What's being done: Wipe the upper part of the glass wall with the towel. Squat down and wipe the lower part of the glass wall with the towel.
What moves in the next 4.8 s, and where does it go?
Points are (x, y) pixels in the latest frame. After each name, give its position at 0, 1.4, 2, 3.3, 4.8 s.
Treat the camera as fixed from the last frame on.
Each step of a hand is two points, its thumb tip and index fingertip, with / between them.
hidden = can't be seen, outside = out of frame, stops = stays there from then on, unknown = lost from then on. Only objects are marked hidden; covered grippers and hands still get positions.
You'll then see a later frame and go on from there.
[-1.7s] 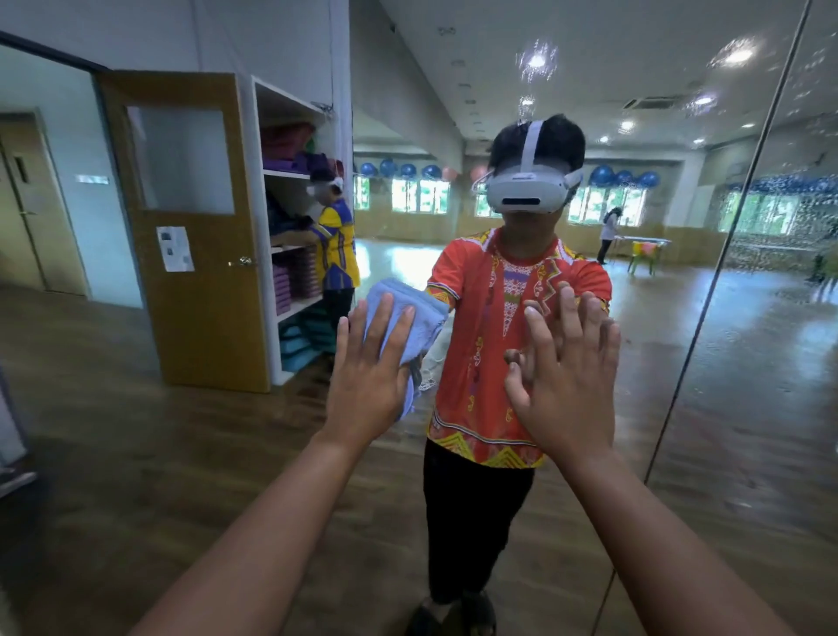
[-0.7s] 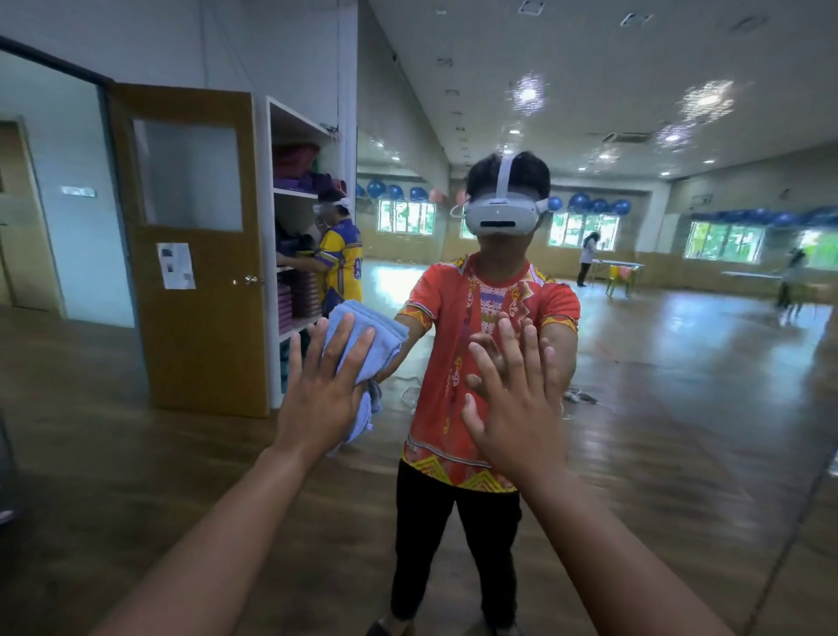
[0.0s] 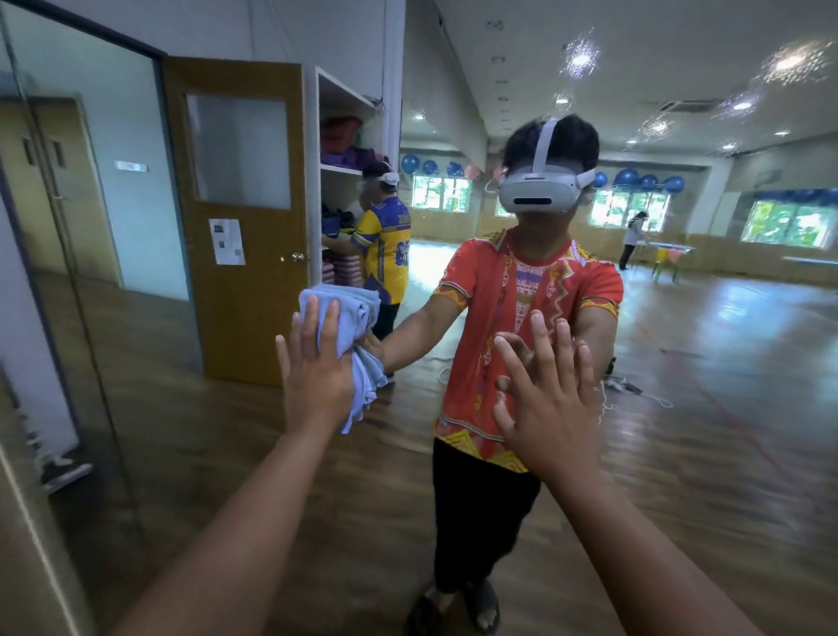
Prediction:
light blue towel: (340, 344) (122, 251) (111, 284) (109, 300) (151, 462)
left hand: (338, 356)/(331, 303) (125, 254)/(108, 211) (111, 277)/(88, 248) (122, 309)/(105, 271) (155, 469)/(148, 441)
right hand: (509, 392)/(509, 335) (253, 336)/(248, 287) (255, 374)/(247, 318) (204, 389)/(215, 348) (224, 544)/(234, 512)

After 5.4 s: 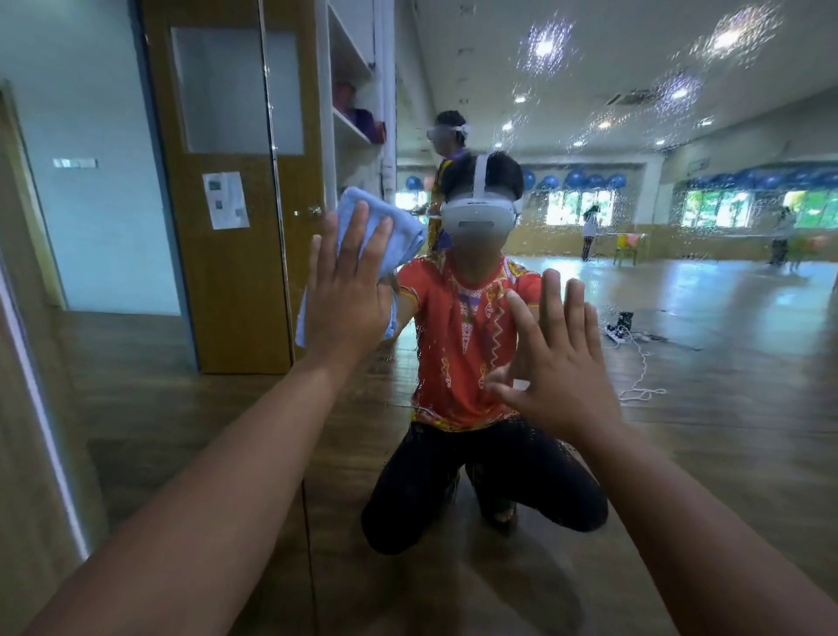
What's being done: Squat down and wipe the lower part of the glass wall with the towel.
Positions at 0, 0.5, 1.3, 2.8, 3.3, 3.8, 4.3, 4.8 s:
light blue towel: (364, 256) (386, 400) (388, 378) (318, 356) (316, 276) (337, 347) (350, 255) (348, 252)
left hand: (371, 281)/(383, 219) (378, 412)/(429, 385) (399, 380)/(436, 369) (319, 356)/(306, 310) (324, 267)/(306, 212) (354, 337)/(335, 294) (366, 246)/(347, 196) (367, 250)/(355, 196)
right hand: (492, 381)/(517, 290) (501, 410)/(519, 289) (500, 412)/(521, 290) (496, 413)/(521, 291) (496, 417)/(520, 292) (491, 411)/(521, 288) (505, 401)/(519, 290) (582, 390)/(611, 271)

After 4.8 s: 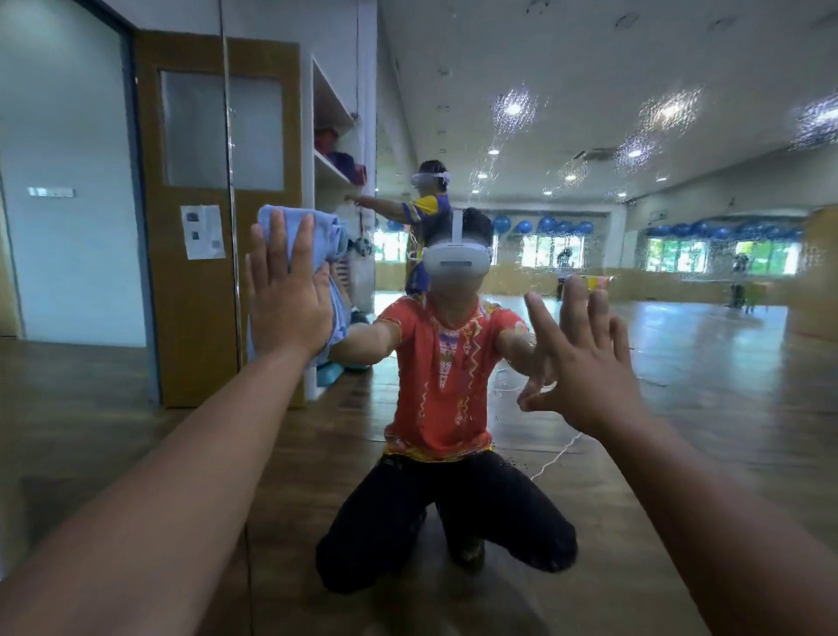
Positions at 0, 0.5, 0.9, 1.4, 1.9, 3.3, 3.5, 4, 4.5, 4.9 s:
light blue towel: (297, 269) (425, 267) (316, 358) (421, 332) (349, 247) (385, 247) (386, 248) (492, 221) (409, 326) (505, 231)
left hand: (316, 268)/(304, 218) (446, 286)/(467, 238) (314, 357)/(346, 310) (425, 345)/(471, 306) (367, 238)/(370, 182) (411, 252)/(410, 197) (411, 248)/(411, 197) (515, 233)/(541, 182) (413, 326)/(460, 295) (523, 251)/(564, 207)
right hand: (516, 402)/(535, 290) (515, 403)/(537, 291) (514, 405)/(536, 292) (518, 406)/(536, 291) (515, 403)/(538, 291) (563, 394)/(580, 282) (582, 411)/(613, 284) (585, 419)/(622, 285) (590, 423)/(623, 286) (592, 422)/(624, 285)

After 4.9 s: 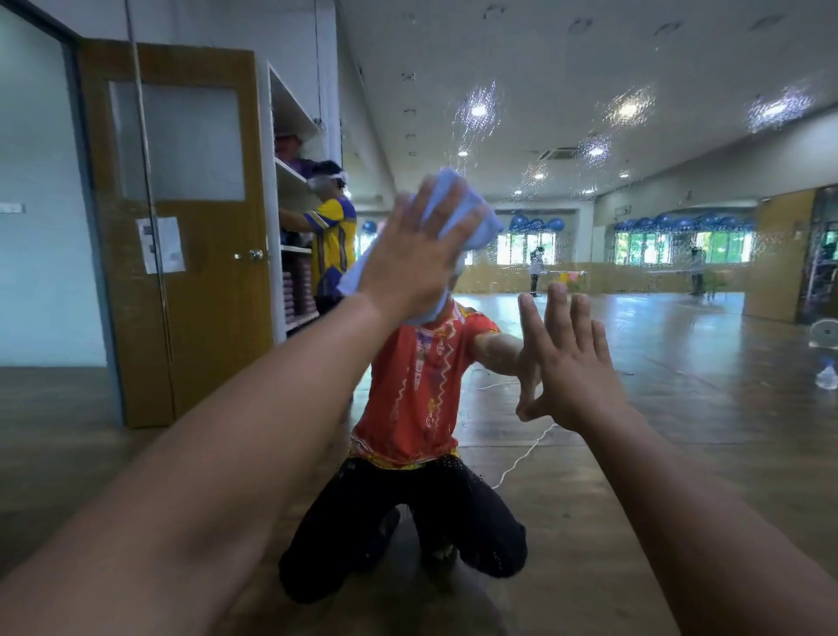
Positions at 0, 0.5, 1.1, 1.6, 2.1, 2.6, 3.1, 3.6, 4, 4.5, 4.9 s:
light blue towel: (426, 243) (352, 372) (413, 392) (347, 323) (386, 406) (372, 482) (397, 471) (385, 406) (403, 534) (321, 391) (315, 455)
left hand: (444, 261)/(478, 218) (355, 377)/(407, 366) (427, 416)/(471, 393) (356, 341)/(404, 309) (406, 422)/(443, 389) (389, 489)/(433, 473) (414, 487)/(458, 471) (389, 421)/(439, 396) (411, 555)/(454, 548) (302, 408)/(353, 377) (320, 472)/(356, 440)
right hand: (516, 420)/(535, 290) (517, 420)/(533, 292) (515, 416)/(531, 292) (506, 449)/(525, 355) (494, 518)/(505, 402) (492, 516)/(509, 401) (495, 506)/(507, 401) (492, 506)/(507, 402) (490, 508)/(506, 401) (491, 493)/(508, 406) (414, 528)/(409, 424)

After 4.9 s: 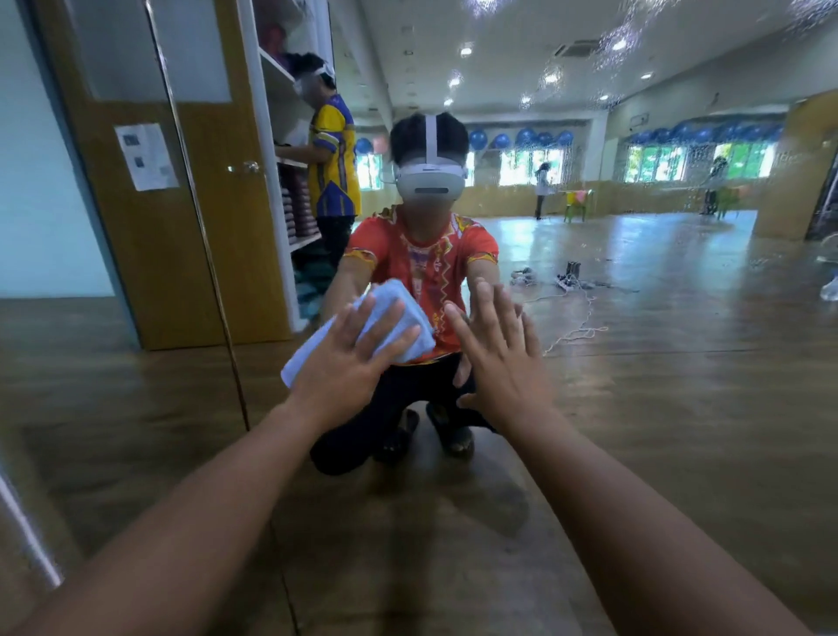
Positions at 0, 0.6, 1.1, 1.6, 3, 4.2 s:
light blue towel: (364, 334) (296, 268) (293, 425) (245, 293) (307, 309) (377, 500)
left hand: (368, 352)/(406, 319) (288, 285)/(328, 251) (296, 430)/(344, 410) (246, 308)/(241, 250) (315, 332)/(326, 276) (396, 515)/(429, 506)
right hand: (463, 402)/(460, 301) (468, 409)/(460, 305) (465, 413)/(462, 302) (463, 421)/(462, 305) (465, 415)/(460, 303) (485, 451)/(467, 389)

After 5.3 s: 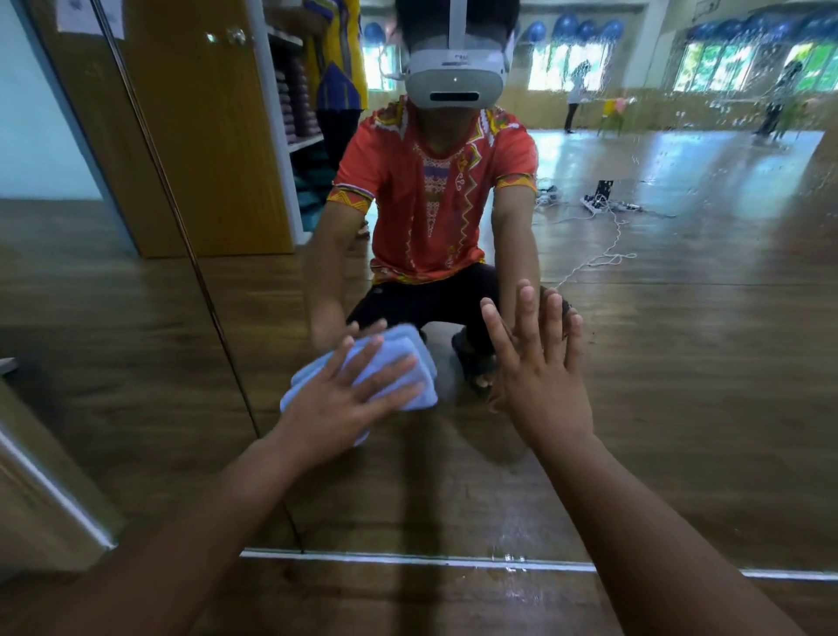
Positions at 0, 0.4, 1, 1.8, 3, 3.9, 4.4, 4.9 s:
light blue towel: (363, 380) (378, 433) (337, 405) (292, 437) (319, 473) (320, 525) (347, 536) (375, 529)
left hand: (371, 383)/(415, 365) (391, 442)/(427, 436) (349, 411)/(328, 366) (270, 435)/(234, 447) (291, 477)/(269, 496) (296, 515)/(284, 536) (335, 527)/(326, 543) (362, 537)/(359, 549)
right hand: (501, 391)/(497, 301) (505, 386)/(495, 301) (478, 438)/(452, 363) (456, 407)/(405, 370) (453, 409)/(404, 371) (452, 408)/(407, 372) (448, 413)/(404, 371) (447, 404)/(406, 367)

